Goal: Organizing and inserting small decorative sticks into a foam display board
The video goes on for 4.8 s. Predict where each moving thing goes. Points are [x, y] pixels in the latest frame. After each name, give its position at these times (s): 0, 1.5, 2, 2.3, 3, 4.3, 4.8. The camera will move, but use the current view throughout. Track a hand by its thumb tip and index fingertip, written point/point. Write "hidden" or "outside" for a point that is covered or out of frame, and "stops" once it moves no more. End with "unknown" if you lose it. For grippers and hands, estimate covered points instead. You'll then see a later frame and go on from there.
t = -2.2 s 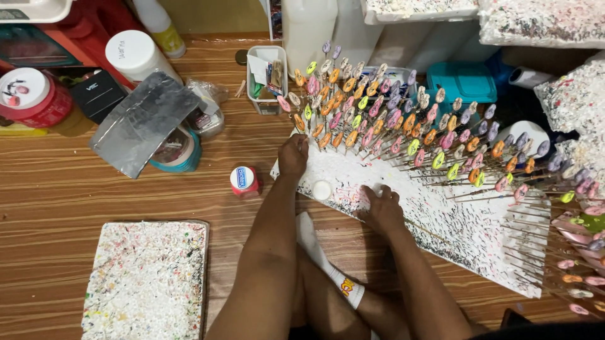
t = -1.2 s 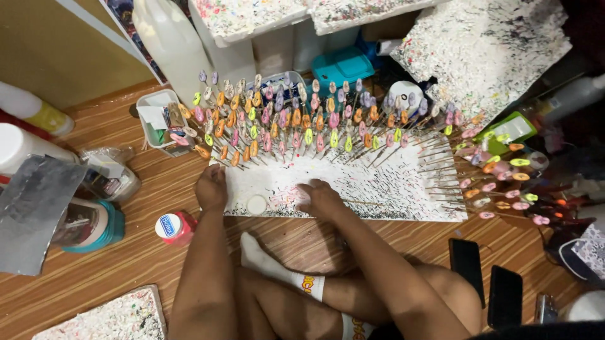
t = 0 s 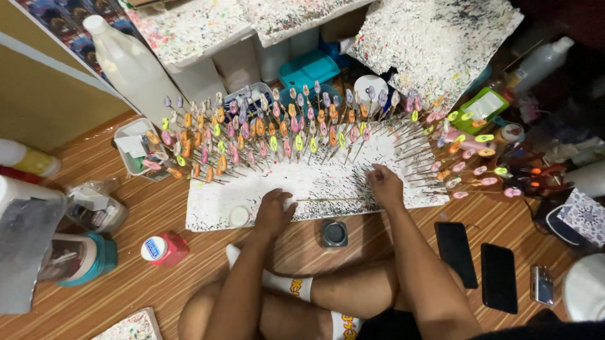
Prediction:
stick with pink slipper ornament: hidden [403, 121] [410, 119] [410, 131] [366, 166] [255, 166] [254, 159]
left hand: [295, 206]/[290, 197] [299, 204]/[293, 193] [298, 205]/[292, 193] [298, 205]/[292, 194] [302, 212]/[300, 197] [256, 179]/[255, 176] [252, 174]/[252, 172]
right hand: [368, 174]/[372, 168] [388, 129]/[383, 124] [392, 127]/[387, 122] [392, 138]/[387, 134] [348, 177]/[345, 180] [327, 195]/[327, 179] [324, 199]/[331, 180]

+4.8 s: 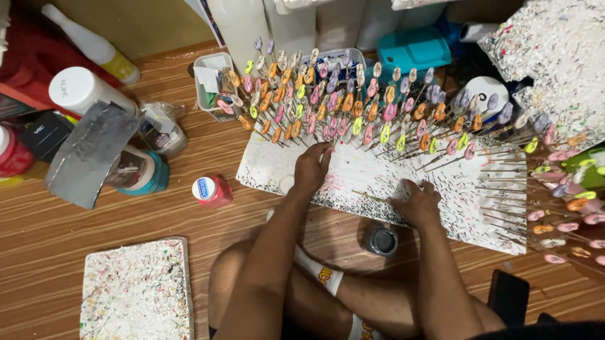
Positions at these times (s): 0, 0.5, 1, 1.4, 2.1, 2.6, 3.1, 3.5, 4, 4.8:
left hand: [331, 149]/[331, 147] [332, 153]/[332, 150] [332, 153]/[332, 152] [331, 154]/[332, 152] [331, 153]/[332, 151] [335, 155]/[334, 151] [358, 196]/[347, 169] [357, 215]/[351, 187] [366, 212]/[355, 188] [374, 208]/[373, 184]
right hand: [391, 200]/[405, 182] [390, 203]/[405, 184] [390, 202]/[405, 184] [390, 202]/[405, 184] [389, 202]/[405, 183] [391, 202]/[406, 186] [409, 209]/[421, 194] [432, 224]/[444, 209] [462, 220]/[467, 211] [466, 185]/[471, 178]

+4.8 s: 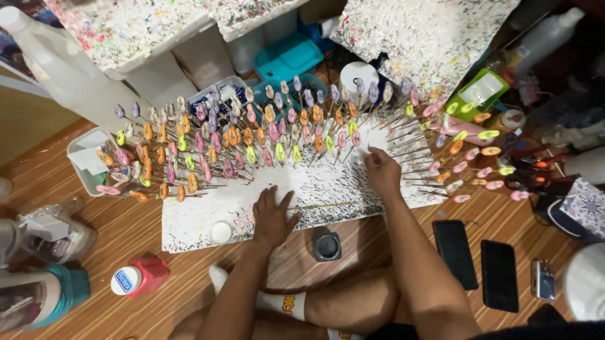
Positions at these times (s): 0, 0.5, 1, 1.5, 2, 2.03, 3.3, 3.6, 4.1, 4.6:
stick with cream slipper ornament: hidden hidden hidden [362, 131] [367, 143] [368, 143] [337, 152] [307, 166] [285, 178] [227, 176]
left hand: [301, 215]/[292, 193] [301, 215]/[294, 191] [301, 213]/[293, 190] [301, 212]/[293, 190] [298, 211]/[293, 192] [298, 211]/[292, 192] [292, 217]/[286, 201] [292, 213]/[286, 196] [289, 207]/[286, 199] [242, 193]/[242, 188]
right hand: [366, 159]/[368, 151] [364, 142]/[365, 133] [360, 132]/[362, 124] [362, 123]/[360, 121] [367, 136]/[363, 136] [368, 137]/[364, 138] [329, 197]/[323, 191] [310, 203]/[304, 198] [298, 208]/[293, 203] [309, 199]/[308, 181]

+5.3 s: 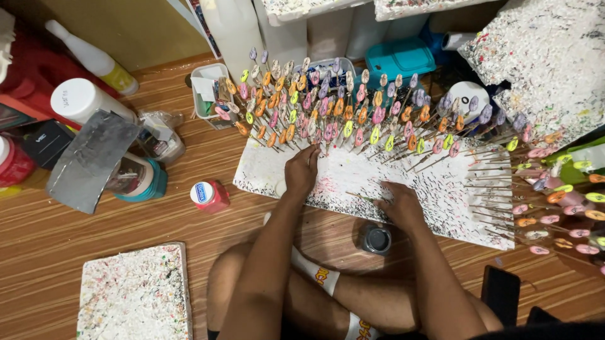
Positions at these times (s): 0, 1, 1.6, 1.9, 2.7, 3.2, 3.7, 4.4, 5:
left hand: [318, 151]/[318, 148] [319, 156]/[320, 151] [319, 157]/[320, 152] [319, 157]/[320, 153] [323, 161]/[320, 156] [354, 195]/[344, 176] [368, 213]/[367, 195] [372, 208]/[373, 193] [372, 208]/[373, 193]
right hand: [377, 203]/[382, 184] [377, 203]/[382, 184] [376, 203]/[382, 185] [376, 204]/[382, 185] [382, 202]/[389, 184] [425, 213]/[433, 197] [469, 204]/[475, 202] [483, 191]/[483, 191] [493, 194]/[487, 192]

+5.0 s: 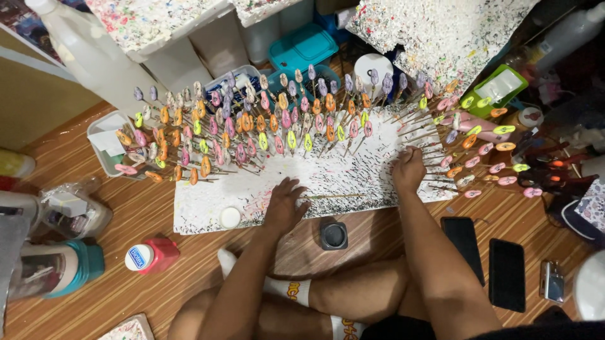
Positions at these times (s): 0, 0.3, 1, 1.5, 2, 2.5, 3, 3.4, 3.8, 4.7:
stick with purple slipper ornament: [440, 142] [437, 144] [425, 147] [354, 155] [304, 180] [284, 175] [251, 161] stops
left hand: [310, 205]/[306, 190] [309, 206]/[306, 190] [306, 204]/[302, 188] [298, 206]/[295, 190] [299, 205]/[298, 192] [279, 188]/[279, 182] [254, 172]/[254, 168] stops
right hand: [410, 150]/[405, 150] [408, 151]/[404, 149] [399, 157]/[394, 153] [333, 180]/[330, 179] [305, 198]/[305, 195] [309, 195]/[309, 182] [333, 188]/[337, 169] [329, 190]/[335, 172] stops

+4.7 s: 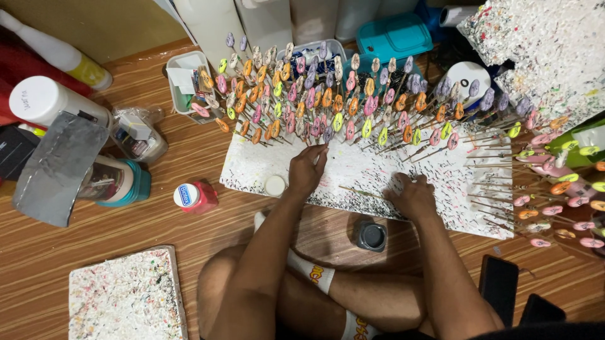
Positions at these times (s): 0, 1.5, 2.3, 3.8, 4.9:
stick with cream slipper ornament: hidden hidden hidden [477, 173] [391, 170]
left hand: [324, 152]/[327, 147] [325, 151]/[327, 146] [347, 184]/[347, 169] [356, 206]/[356, 182] [354, 199]/[361, 182]
right hand: [386, 191]/[399, 176] [386, 192]/[399, 176] [408, 191]/[416, 177] [484, 166]/[479, 162] [371, 189]/[368, 183]

